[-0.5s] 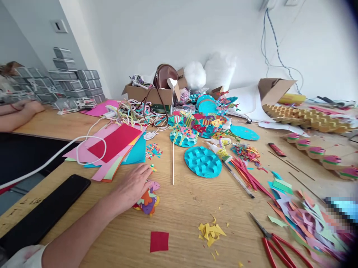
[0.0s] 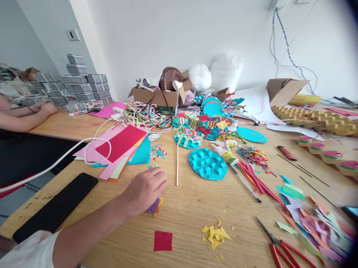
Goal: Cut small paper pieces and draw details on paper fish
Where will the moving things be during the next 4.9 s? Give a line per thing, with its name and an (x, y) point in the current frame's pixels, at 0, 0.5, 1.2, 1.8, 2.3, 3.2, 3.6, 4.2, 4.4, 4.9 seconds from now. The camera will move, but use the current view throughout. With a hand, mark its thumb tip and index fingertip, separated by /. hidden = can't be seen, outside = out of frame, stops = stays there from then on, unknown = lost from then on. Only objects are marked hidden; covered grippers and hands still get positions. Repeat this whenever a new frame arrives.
pile of yellow paper scraps: (215, 234) (215, 234) (215, 234) (217, 229) (223, 232) (223, 232) (216, 228) (218, 231) (216, 230) (210, 224)
left hand: (166, 180)/(165, 188) (185, 262)/(206, 249) outside/(220, 249) (196, 262)/(212, 240) outside/(215, 256) (191, 242)/(207, 243) (195, 249)/(213, 261) (197, 240)/(210, 246) (197, 240)/(208, 245) (196, 240)/(206, 244)

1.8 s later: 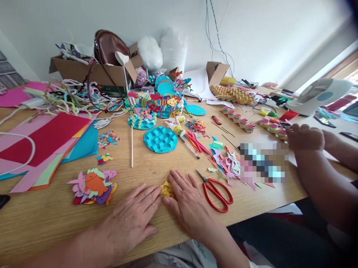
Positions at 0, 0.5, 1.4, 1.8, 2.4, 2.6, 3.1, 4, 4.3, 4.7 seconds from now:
left hand: (152, 222)/(164, 199) (151, 234)/(165, 210) (142, 209)/(157, 204) (144, 213)/(160, 214) (144, 206)/(156, 205) (144, 206)/(156, 205) (144, 206)/(154, 205) (141, 202)/(152, 202) (141, 200)/(152, 199) (137, 197)/(150, 195)
right hand: (166, 195)/(169, 175) (176, 210)/(178, 186) (187, 210)/(178, 186) (165, 201)/(158, 182) (168, 202)/(164, 186) (166, 197)/(162, 187) (168, 191)/(166, 196) (168, 188)/(165, 191) (170, 190)/(163, 188) (160, 225)/(154, 192)

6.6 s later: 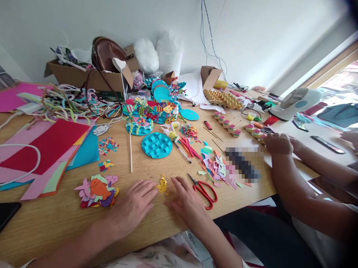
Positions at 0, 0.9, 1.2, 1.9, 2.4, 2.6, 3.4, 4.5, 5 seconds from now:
left hand: (148, 198)/(159, 191) (128, 162)/(134, 158) (80, 147)/(88, 143) (103, 160)/(109, 156) (110, 165)/(117, 162) (116, 167)/(121, 164) (123, 172)/(129, 167) (126, 171)/(132, 168) (130, 174)/(138, 171)
right hand: (170, 203)/(168, 179) (163, 187)/(159, 186) (164, 184)/(161, 189) (164, 183)/(160, 185) (194, 142)/(193, 145) (191, 127)/(191, 128) (264, 131)/(267, 140) (159, 190)/(147, 186) (171, 187)/(158, 177)

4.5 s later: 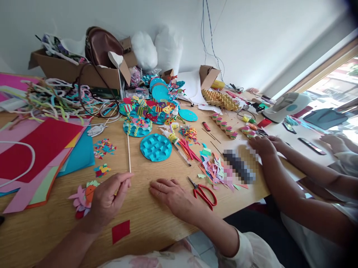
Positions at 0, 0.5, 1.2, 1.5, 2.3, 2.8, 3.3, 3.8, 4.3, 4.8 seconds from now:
left hand: (127, 181)/(133, 177) (132, 184)/(140, 180) (150, 204)/(161, 191) (152, 210)/(162, 197) (143, 189)/(153, 189) (143, 192)/(154, 191) (146, 186)/(153, 185) (142, 189)/(147, 182) (142, 190)/(147, 183) (143, 187)/(150, 184)
right hand: (161, 197)/(148, 192) (172, 193)/(159, 182) (167, 214)/(166, 190) (165, 225)/(166, 195) (163, 195)/(160, 192) (163, 192)/(162, 196) (190, 159)/(188, 164) (192, 128)/(193, 126) (191, 128)/(192, 126) (198, 131)/(193, 134)

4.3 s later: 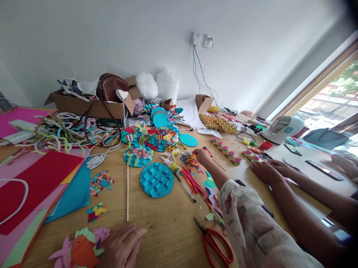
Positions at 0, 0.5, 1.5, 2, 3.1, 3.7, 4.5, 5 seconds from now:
left hand: (140, 243)/(147, 232) (141, 240)/(150, 234) (135, 234)/(144, 232) (136, 237)/(144, 233) (136, 237)/(143, 235) (136, 238)/(145, 236) (106, 230)/(114, 221) (92, 250)/(96, 248)
right hand: (192, 155)/(193, 153) (200, 161)/(195, 164) (156, 265)/(154, 230) (169, 261)/(166, 229) (163, 252)/(164, 245) (189, 226)/(187, 235) (202, 161)/(203, 165) (171, 235)/(168, 241)

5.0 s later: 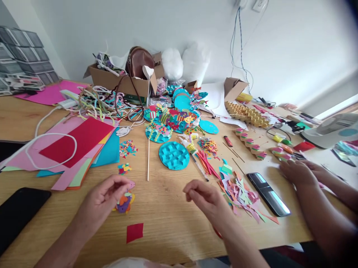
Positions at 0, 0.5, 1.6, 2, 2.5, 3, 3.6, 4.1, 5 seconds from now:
orange paper fish: (118, 191) (118, 191) (118, 191) (118, 191) (118, 191) (118, 193) (112, 188) (158, 201) (165, 194)
left hand: (128, 187)/(130, 187) (168, 192)/(165, 198) (164, 187)/(162, 196) (159, 196)/(156, 208) (114, 180)/(119, 173) (113, 196)/(121, 183) (117, 190)/(111, 194) (155, 208)/(161, 200) (124, 112)/(123, 112)
right hand: (188, 193)/(185, 197) (165, 189)/(169, 191) (164, 185)/(165, 194) (161, 195)/(164, 207) (180, 209)/(177, 216) (171, 213)/(171, 220) (170, 211)/(171, 220) (162, 202)/(163, 205) (179, 191)/(173, 191)

